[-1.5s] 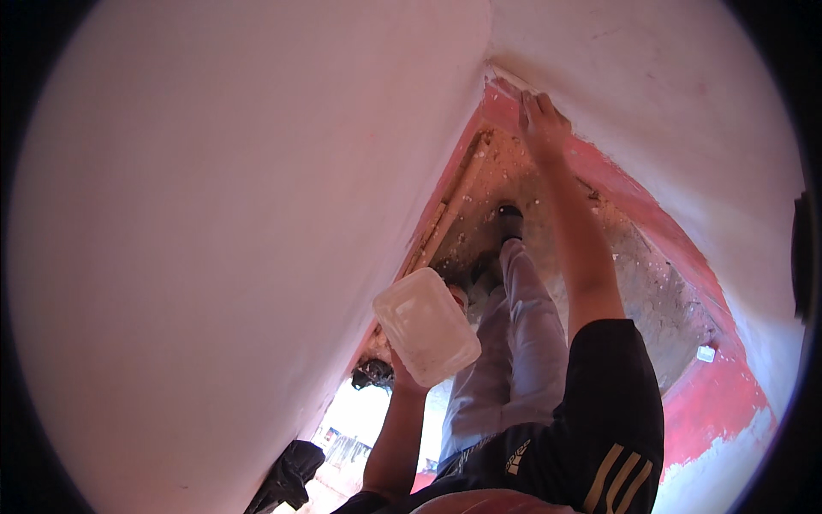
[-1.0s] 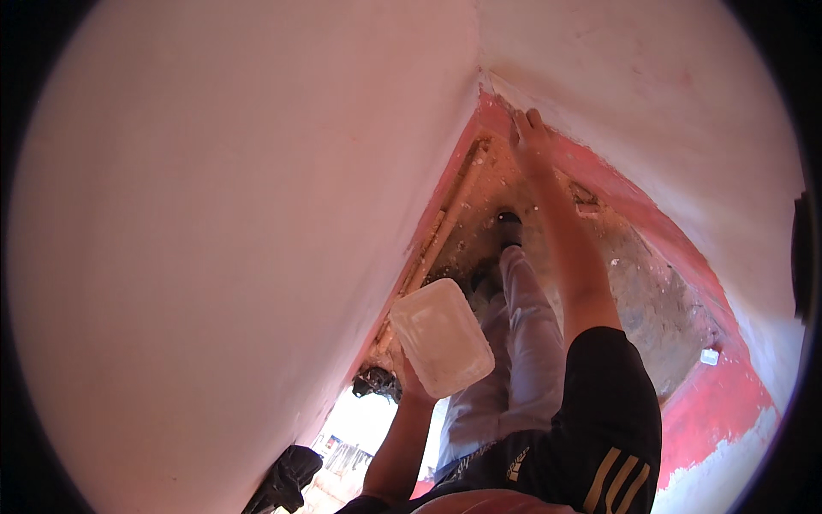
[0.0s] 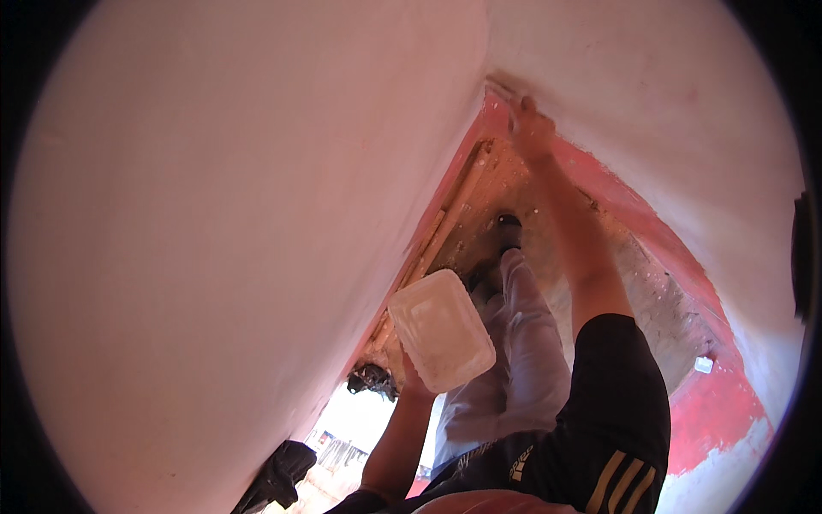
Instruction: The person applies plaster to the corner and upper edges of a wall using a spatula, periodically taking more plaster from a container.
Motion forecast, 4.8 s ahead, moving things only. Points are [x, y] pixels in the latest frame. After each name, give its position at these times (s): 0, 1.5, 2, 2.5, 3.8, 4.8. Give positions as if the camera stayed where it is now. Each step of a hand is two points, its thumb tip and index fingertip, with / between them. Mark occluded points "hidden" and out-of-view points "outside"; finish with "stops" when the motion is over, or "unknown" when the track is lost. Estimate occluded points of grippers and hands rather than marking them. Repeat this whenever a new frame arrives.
red plaster-covered spatula: [506, 94] [516, 123] [494, 127] [501, 124] [509, 113] [496, 93]
left hand: [399, 340]/[434, 318] [392, 344]/[415, 320] unknown
right hand: [512, 119]/[511, 115] [517, 131]/[518, 128] [500, 145]/[500, 140] [505, 130]/[506, 123] [519, 127]/[516, 122] [509, 114]/[502, 102]

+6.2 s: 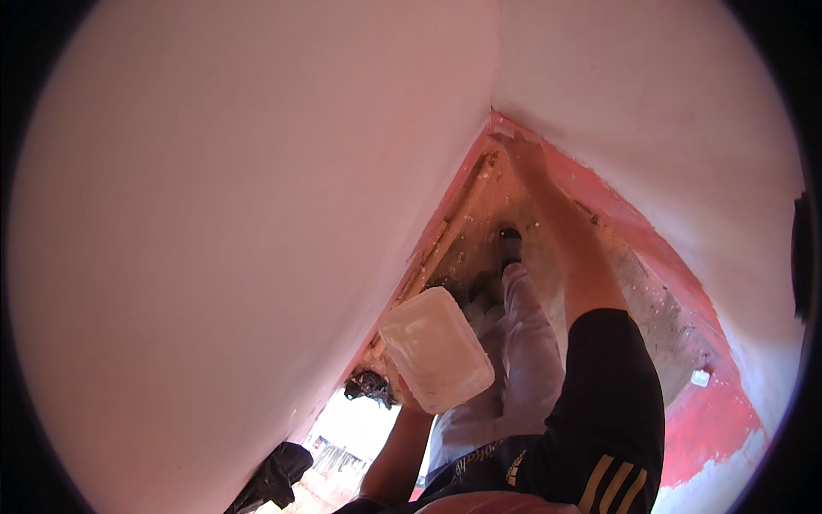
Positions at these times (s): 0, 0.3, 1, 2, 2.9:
rectangular plastic plaster container: [435, 350] hidden hidden hidden [461, 347]
red plaster-covered spatula: [507, 135] [513, 114] [494, 118] [499, 132] [524, 116]
right hand: [506, 141]/[492, 127] [524, 138]/[509, 115] [500, 129]/[485, 116] [503, 144]/[498, 133] [534, 140]/[533, 132]

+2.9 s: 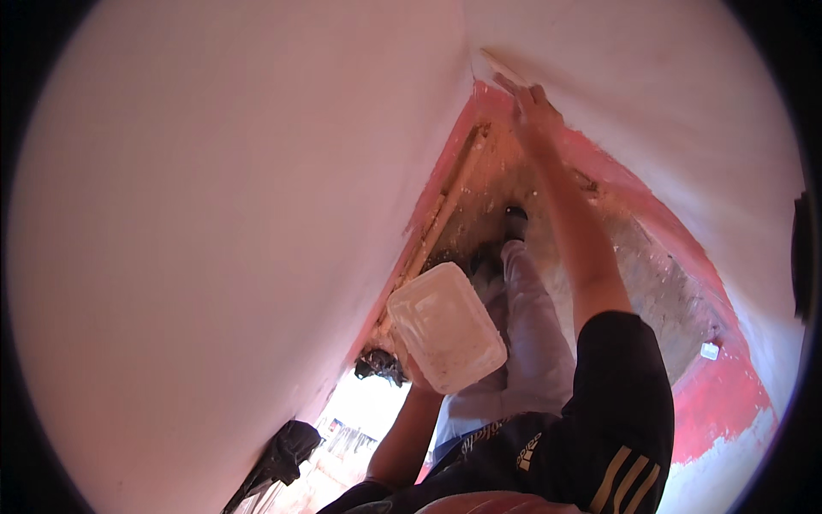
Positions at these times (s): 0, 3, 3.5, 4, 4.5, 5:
rectangular plastic plaster container: [446, 328] hidden hidden hidden [441, 320] [438, 268]
red plaster-covered spatula: [505, 73] [495, 92] [498, 87] [489, 80] [521, 177] [514, 299]
right hand: [520, 98]/[516, 89] [503, 110]/[491, 96] [511, 105]/[505, 95] [499, 97]/[494, 87] [531, 196]/[533, 188] [558, 302]/[546, 304]

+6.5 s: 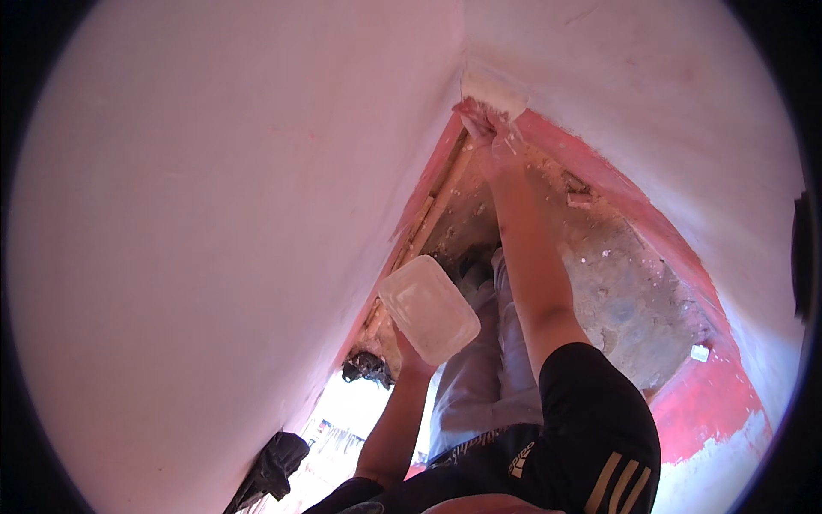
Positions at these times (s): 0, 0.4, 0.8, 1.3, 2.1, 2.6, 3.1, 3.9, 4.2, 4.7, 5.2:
rectangular plastic plaster container: [428, 310] [426, 317] [425, 317] [425, 317] [434, 312] [437, 316] [435, 321] [441, 343] [467, 387] outside outside
red plaster-covered spatula: [491, 98] [489, 76] [500, 85] [538, 104] [528, 80] [498, 88] [518, 114] [578, 120] [621, 146] [624, 513] hidden
left hand: [398, 309]/[431, 286] [389, 320]/[423, 296] [393, 325]/[422, 302] [387, 322]/[419, 300] [412, 324]/[430, 296] [399, 324]/[435, 300] [396, 338]/[432, 310] [386, 352]/[439, 302] [421, 405]/[467, 349] outside outside
right hand: [498, 108]/[496, 96] [489, 101]/[483, 85] [506, 105]/[494, 92] [547, 124]/[535, 107] [523, 97]/[519, 86] [491, 106]/[487, 100] [529, 134]/[521, 119] [588, 155]/[574, 134] [616, 155]/[609, 144] outside/[625, 510] unknown

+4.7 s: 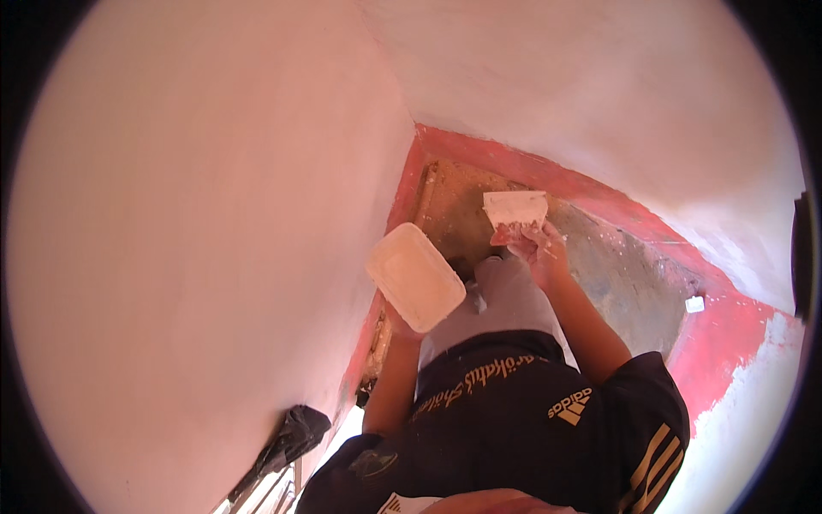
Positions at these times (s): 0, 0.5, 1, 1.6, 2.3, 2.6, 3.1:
rectangular plastic plaster container: [415, 278] [564, 319] [706, 339] [686, 398] [563, 460] [580, 469] [673, 456]
red plaster-covered spatula: [515, 213] [697, 266] [742, 329] [715, 406] [579, 466] [585, 475] [678, 463]
left hand: [380, 288]/[404, 259] [537, 322]/[561, 289] [701, 333]/[712, 315] [677, 398]/[702, 376] [532, 466]/[575, 444] [552, 473]/[591, 454] [668, 457]/[682, 442]
right hand: [528, 228]/[523, 221] [708, 286]/[704, 269] [747, 339]/[748, 326] [719, 411]/[723, 398] [577, 469]/[575, 462] [583, 478]/[584, 471] [679, 463]/[679, 458]

